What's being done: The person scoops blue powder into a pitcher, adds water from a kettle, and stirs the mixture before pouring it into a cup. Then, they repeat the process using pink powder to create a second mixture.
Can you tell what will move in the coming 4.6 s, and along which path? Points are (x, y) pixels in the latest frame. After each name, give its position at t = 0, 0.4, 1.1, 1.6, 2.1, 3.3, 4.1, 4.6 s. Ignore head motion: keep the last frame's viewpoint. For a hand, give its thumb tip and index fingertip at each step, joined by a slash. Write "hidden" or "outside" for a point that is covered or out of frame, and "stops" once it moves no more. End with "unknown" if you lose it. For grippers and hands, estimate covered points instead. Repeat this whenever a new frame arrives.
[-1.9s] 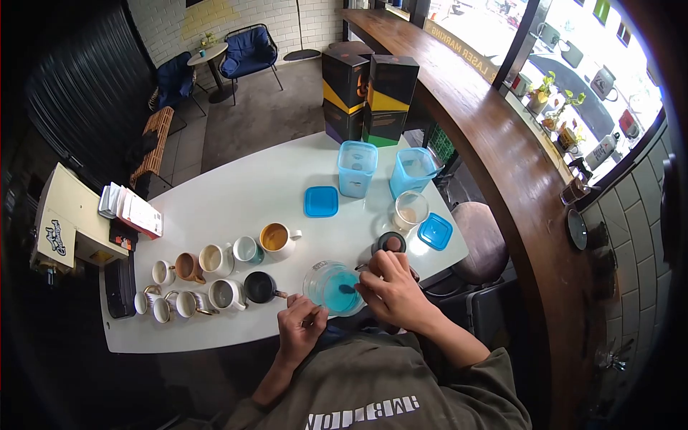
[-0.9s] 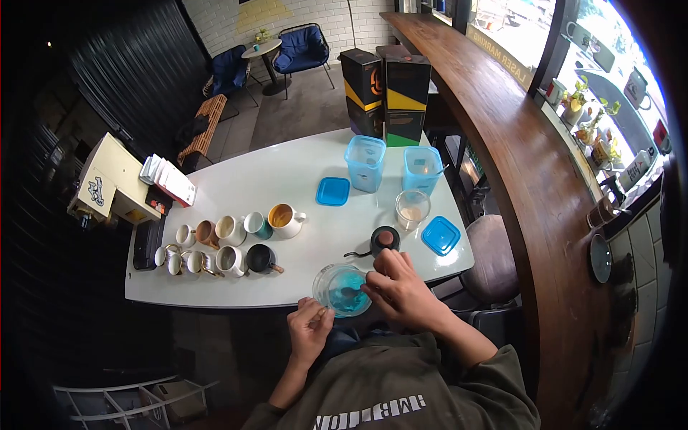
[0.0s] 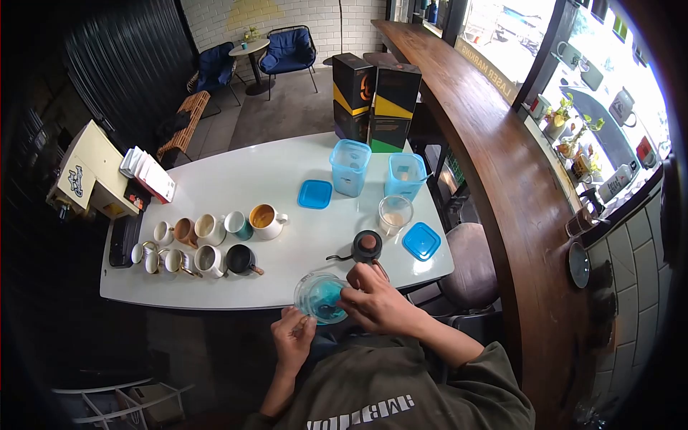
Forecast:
clear glass pitcher: (321, 298) (326, 296) (333, 295) (335, 297) (346, 294) (307, 288) (265, 280) (266, 272)
small dark metal spoon: (334, 306) (343, 299) (349, 304) (350, 302) (360, 300) (314, 301) (260, 290) (260, 279)
left hand: (314, 314)/(307, 323) (319, 313)/(311, 323) (326, 313)/(316, 322) (327, 314)/(318, 322) (337, 310)/(327, 319) (295, 304)/(282, 309) (254, 293)/(244, 296) (253, 284)/(245, 288)
right hand: (342, 304)/(346, 294) (353, 299)/(359, 292) (360, 301)/(366, 294) (358, 305)/(367, 295) (369, 308)/(372, 298) (319, 304)/(327, 298) (267, 290)/(273, 285) (266, 281)/(272, 274)

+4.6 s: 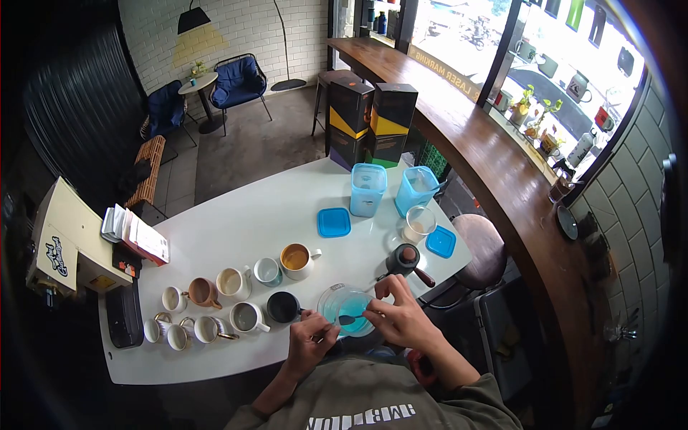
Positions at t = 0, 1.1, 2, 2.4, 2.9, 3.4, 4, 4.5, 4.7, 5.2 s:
clear glass pitcher: (346, 310) (341, 300) (372, 300) (393, 300) (429, 295) (444, 296) (437, 306) (414, 307) (399, 307) (352, 317)
small dark metal spoon: (356, 317) (356, 312) (390, 308) (417, 308) (456, 296) (471, 297) (470, 308) (445, 309) (429, 313) (371, 319)
left hand: (338, 326)/(327, 333) (333, 316)/(321, 323) (365, 317)/(357, 327) (390, 317)/(378, 330) (426, 312)/(417, 323) (440, 311)/(433, 323) (435, 322)/(430, 334) (410, 322)/(402, 334) (392, 322)/(383, 333) (343, 331)/(333, 340)
right hand: (364, 317)/(367, 308) (362, 307)/(367, 301) (397, 303)/(399, 296) (423, 301)/(426, 292) (461, 292)/(463, 284) (476, 293)/(477, 286) (473, 304)/(472, 296) (449, 309)/(450, 301) (434, 312)/(436, 302) (376, 321)/(379, 313)

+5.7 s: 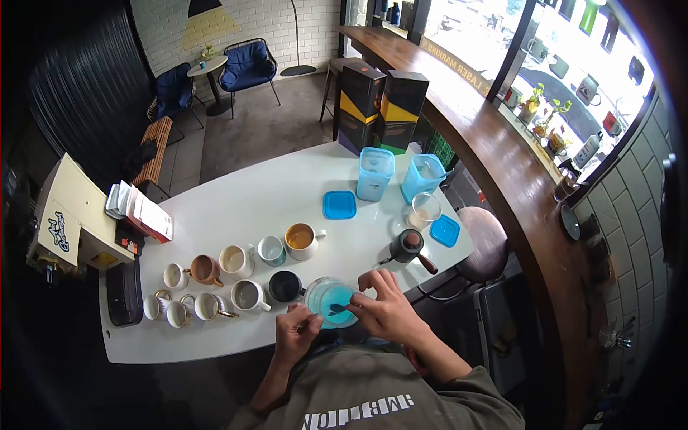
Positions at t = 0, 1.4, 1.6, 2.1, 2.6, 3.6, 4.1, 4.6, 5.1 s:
clear glass pitcher: (332, 302) (356, 282) (362, 282) (357, 285) (340, 284) (331, 267) (334, 267) (334, 273) (333, 276)
small dark metal spoon: (344, 307) (376, 291) (383, 288) (376, 282) (352, 294) (345, 269) (344, 277) (347, 274) (346, 284)
left hand: (322, 315)/(312, 323) (349, 297)/(337, 309) (356, 299)/(346, 310) (350, 302)/(340, 315) (335, 300)/(322, 310) (327, 280)/(314, 287) (329, 280)/(316, 288) (329, 285)/(316, 294) (327, 288)/(315, 297)
right hand: (351, 308)/(353, 301) (389, 291)/(391, 282) (392, 288)/(395, 281) (387, 283)/(392, 276) (360, 291)/(365, 284) (349, 263)/(353, 259) (352, 266)/(355, 261) (354, 272)/(358, 267) (354, 274)/(358, 272)

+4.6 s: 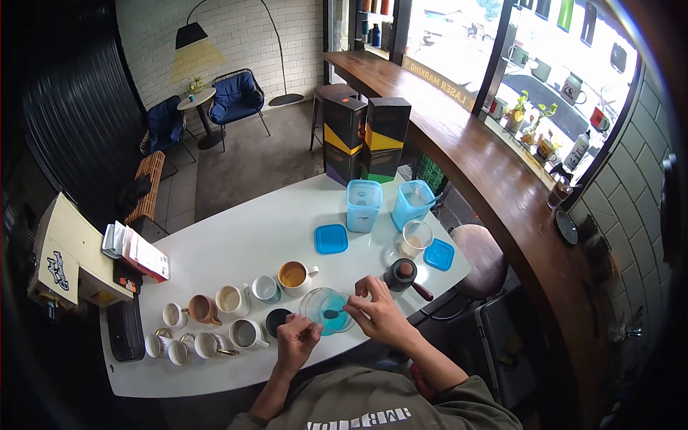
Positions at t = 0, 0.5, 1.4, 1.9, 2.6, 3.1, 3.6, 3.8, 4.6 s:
clear glass pitcher: (327, 311) (326, 313) (325, 313) (324, 313) (325, 314) (340, 320) (387, 320) (413, 316) (465, 301)
small dark metal spoon: (339, 312) (339, 322) (334, 323) (332, 319) (340, 324) (361, 327) (406, 322) (434, 321) (485, 300)
left hand: (322, 323)/(310, 332) (321, 326)/(310, 334) (319, 325)/(308, 334) (317, 326)/(307, 334) (319, 329)/(308, 338) (336, 335)/(327, 346) (385, 335)/(374, 348) (410, 330)/(400, 343) (460, 313)/(452, 325)
right hand: (346, 310)/(349, 305) (345, 312)/(350, 309) (340, 313)/(343, 308) (342, 312)/(346, 307) (350, 315)/(354, 310) (367, 320)/(370, 314) (415, 315)/(417, 307) (439, 312)/(441, 305) (490, 295)/(491, 290)

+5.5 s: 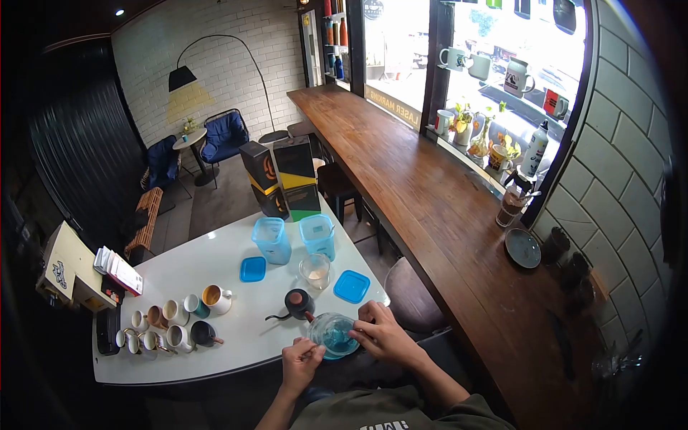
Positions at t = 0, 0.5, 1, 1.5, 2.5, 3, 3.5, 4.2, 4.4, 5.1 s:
clear glass pitcher: (334, 335) (334, 335) (333, 335) (324, 335) (311, 334) (315, 337) (318, 337) (322, 338) (320, 339) (277, 325)
small dark metal spoon: (346, 338) (347, 336) (344, 338) (337, 335) (324, 334) (328, 336) (330, 339) (333, 341) (333, 345) (281, 334)
left hand: (324, 345)/(316, 353) (323, 346)/(314, 355) (322, 346)/(313, 354) (316, 346)/(306, 356) (303, 346)/(296, 355) (306, 348)/(297, 357) (308, 349)/(299, 360) (311, 350)/(302, 359) (309, 350)/(300, 360) (264, 335)/(256, 344)
right hand: (351, 334)/(355, 329) (351, 334)/(357, 331) (350, 334)/(355, 329) (343, 335)/(349, 331) (331, 333)/(337, 330) (334, 335)/(340, 331) (335, 338)/(343, 333) (338, 339)/(342, 333) (337, 339)/(344, 336) (287, 327)/(296, 325)

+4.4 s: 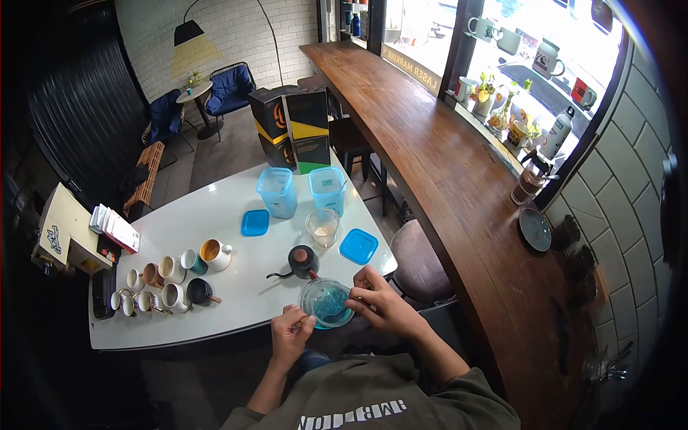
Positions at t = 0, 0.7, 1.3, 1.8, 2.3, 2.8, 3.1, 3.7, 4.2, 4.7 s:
clear glass pitcher: (327, 303) (280, 286) (229, 277) (221, 279) (217, 283) (214, 286) (216, 290) stops
small dark metal spoon: (342, 311) (286, 296) (224, 285) (213, 286) (211, 289) (210, 294) (208, 296) (209, 302) stops
left hand: (314, 315)/(303, 325) (266, 296)/(257, 306) (217, 286)/(210, 293) (210, 289)/(204, 295) (206, 292)/(200, 299) (203, 295)/(197, 302) (205, 300)/(199, 306) stops
right hand: (347, 305)/(354, 301) (294, 289)/(303, 287) (232, 280)/(237, 275) (220, 280)/(225, 274) (218, 281)/(224, 277) (213, 287)/(221, 284) (214, 290)/(222, 289) stops

